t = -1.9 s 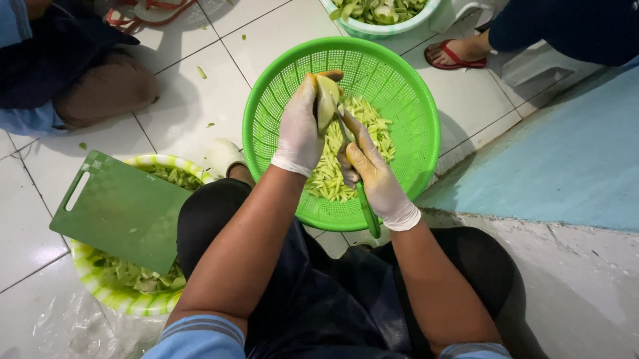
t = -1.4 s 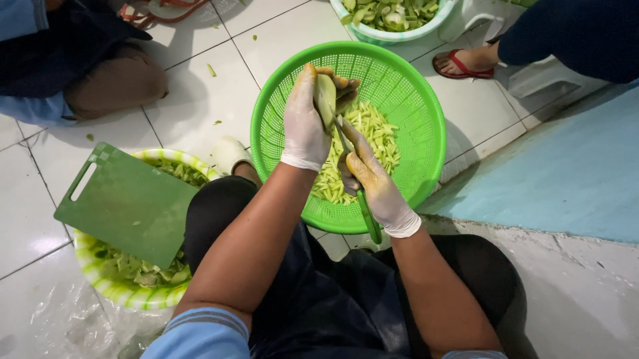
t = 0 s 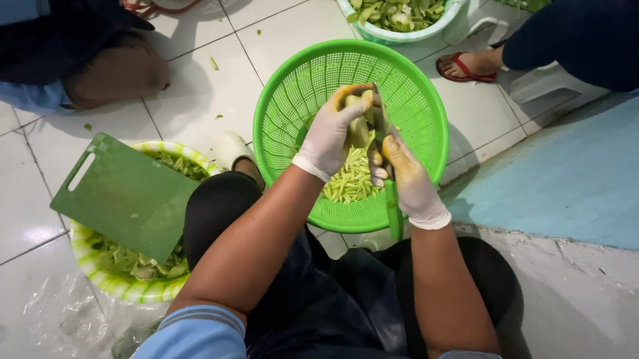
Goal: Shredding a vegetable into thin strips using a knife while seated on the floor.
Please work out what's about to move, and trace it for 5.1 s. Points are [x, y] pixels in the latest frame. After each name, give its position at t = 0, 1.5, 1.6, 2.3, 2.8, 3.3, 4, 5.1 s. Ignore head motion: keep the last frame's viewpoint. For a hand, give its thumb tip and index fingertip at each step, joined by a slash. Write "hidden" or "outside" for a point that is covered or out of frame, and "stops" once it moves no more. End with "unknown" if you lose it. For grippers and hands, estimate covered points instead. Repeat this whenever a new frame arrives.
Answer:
peeled pale green vegetable piece: [358, 120] [368, 106] [367, 108] [356, 113] [369, 136] [356, 118] [362, 127] [357, 126]
left hand: [372, 98]/[368, 86] [375, 109]/[364, 99] [375, 111]/[367, 100] [368, 108]/[358, 100] [385, 148]/[376, 133] [372, 110]/[359, 98] [381, 122]/[373, 103] [373, 107]/[369, 98]
right hand: [391, 137]/[375, 114] [390, 133]/[388, 107] [389, 133]/[388, 107] [380, 136]/[376, 118] [400, 125]/[389, 114] [383, 135]/[379, 113] [395, 126]/[388, 108] [402, 130]/[395, 107]

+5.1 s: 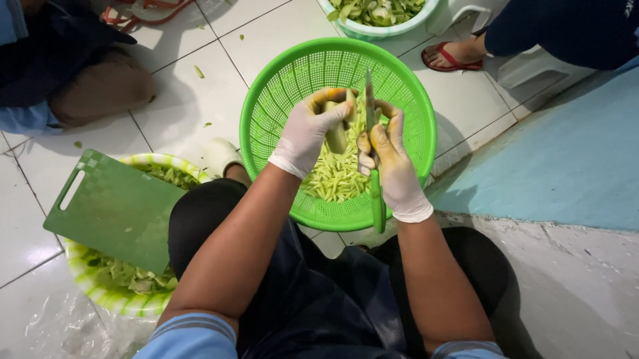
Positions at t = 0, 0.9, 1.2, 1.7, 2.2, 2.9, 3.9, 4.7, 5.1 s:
green-handled knife: [373, 150] [371, 159] [371, 163] [370, 156] [368, 155] [369, 157] [365, 163] [374, 157] [362, 159]
peeled pale green vegetable piece: [338, 124] [341, 121] [344, 128] [337, 121] [336, 114] [340, 128] [338, 110] [341, 119] [328, 112]
left hand: [352, 104]/[348, 95] [353, 105]/[354, 90] [356, 110]/[357, 97] [349, 102]/[351, 93] [347, 107]/[347, 99] [356, 111]/[356, 107] [348, 106]/[346, 94] [359, 120]/[348, 107] [323, 90]/[326, 74]
right hand: [381, 124]/[373, 101] [371, 128]/[362, 101] [375, 128]/[366, 108] [376, 124]/[363, 109] [373, 127]/[360, 107] [367, 129]/[361, 104] [366, 131]/[360, 99] [380, 124]/[368, 105] [361, 134]/[348, 115]

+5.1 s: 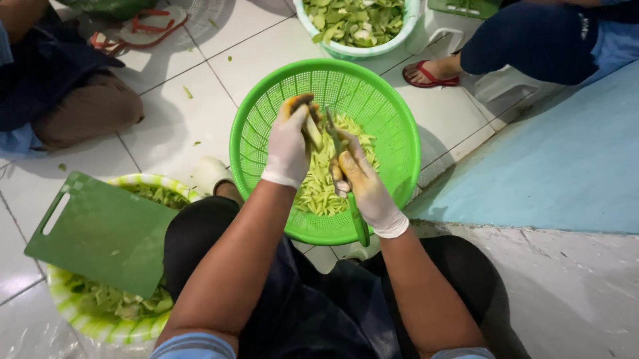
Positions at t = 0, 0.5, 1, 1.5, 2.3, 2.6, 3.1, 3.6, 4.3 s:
green-handled knife: [345, 175] [325, 191] [320, 190] [322, 189] [325, 190] [329, 187] [345, 175] [358, 173] [353, 154]
peeled pale green vegetable piece: [313, 130] [292, 125] [282, 124] [292, 133] [301, 138] [314, 140] [315, 132] [323, 123] [322, 119]
left hand: [307, 109]/[310, 94] [262, 94]/[283, 84] [246, 95]/[282, 89] [252, 100]/[287, 104] [278, 99]/[297, 113] [287, 103]/[307, 119] [299, 100]/[319, 96] [308, 106]/[328, 98] [320, 135]/[320, 121]
right hand: [344, 150]/[331, 132] [321, 173]/[309, 142] [310, 180]/[303, 142] [312, 176]/[307, 144] [315, 170]/[312, 139] [323, 155]/[317, 141] [329, 149]/[329, 122] [350, 146]/[343, 116] [355, 127]/[330, 112]

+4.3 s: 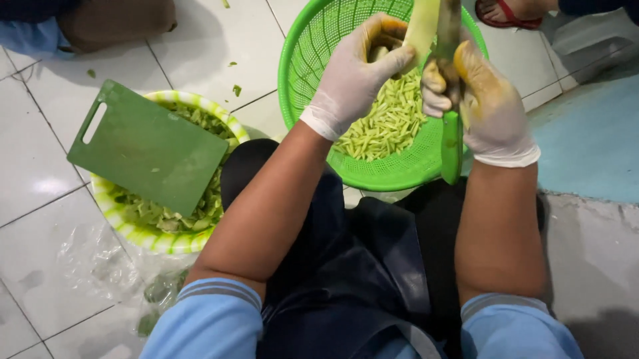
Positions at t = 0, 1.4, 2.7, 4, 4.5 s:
green-handled knife: [450, 85] [433, 75] [418, 92] [425, 97] [401, 87]
peeled pale green vegetable piece: [417, 35] [397, 35] [373, 19] [371, 27] [362, 28]
left hand: [411, 57]/[412, 38] [395, 40]/outside [369, 9]/outside [370, 19]/outside [372, 9]/outside
right hand: [466, 47]/[432, 24] [440, 45]/[430, 9] [407, 80]/[400, 20] [413, 67]/[408, 11] [396, 62]/[388, 16]

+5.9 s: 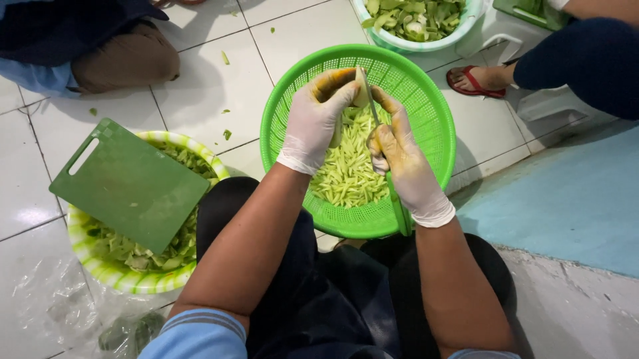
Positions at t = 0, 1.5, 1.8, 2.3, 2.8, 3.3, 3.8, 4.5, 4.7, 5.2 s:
green-handled knife: [382, 152] [383, 156] [383, 152] [393, 153] [400, 154] [408, 141] [382, 148] [386, 148] [388, 146] [378, 151]
peeled pale green vegetable piece: [351, 100] [352, 111] [355, 117] [358, 115] [339, 106] [384, 111] [352, 77] [374, 106] [368, 101] [357, 89]
left hand: [356, 90]/[359, 74] [374, 93]/[363, 82] [386, 100]/[378, 92] [384, 102]/[376, 89] [357, 104]/[360, 66] [373, 102]/[388, 77] [342, 81]/[343, 63] [372, 106]/[375, 95] [366, 101]/[365, 86] [356, 89]/[351, 72]
right hand: [379, 129]/[371, 90] [388, 122]/[375, 93] [393, 122]/[382, 99] [396, 119]/[384, 102] [398, 124]/[381, 106] [385, 124]/[387, 110] [375, 134]/[378, 91] [392, 117]/[380, 114] [393, 118]/[379, 106] [380, 125]/[372, 108]

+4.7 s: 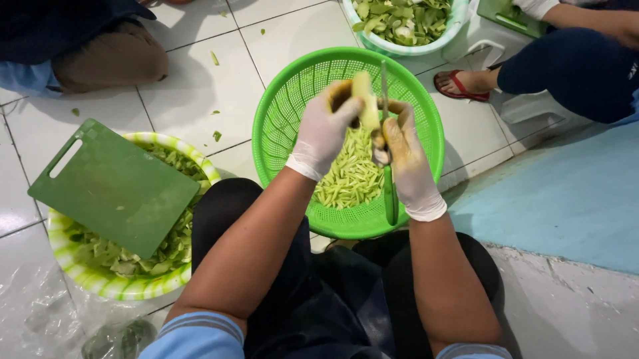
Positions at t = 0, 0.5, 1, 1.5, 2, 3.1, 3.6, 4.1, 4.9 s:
green-handled knife: [387, 145] [377, 149] [380, 151] [377, 151] [385, 142] [376, 152] [382, 147] stops
peeled pale green vegetable piece: [366, 100] [355, 88] [350, 82] [351, 86] [368, 106] [340, 78] [353, 93] [341, 82] [356, 93]
left hand: [364, 100]/[363, 85] [355, 88]/[350, 72] [351, 85]/[343, 75] [353, 87]/[347, 78] [369, 108]/[365, 103] [344, 90]/[341, 75] [366, 105]/[358, 93] [360, 93]/[355, 82] [349, 99]/[352, 80]
right hand: [392, 116]/[378, 105] [379, 124]/[371, 107] [380, 123]/[371, 98] [374, 126]/[370, 94] [391, 115]/[388, 104] [367, 132]/[367, 97] [386, 121]/[380, 103] [395, 115]/[383, 98] [386, 120]/[376, 92]

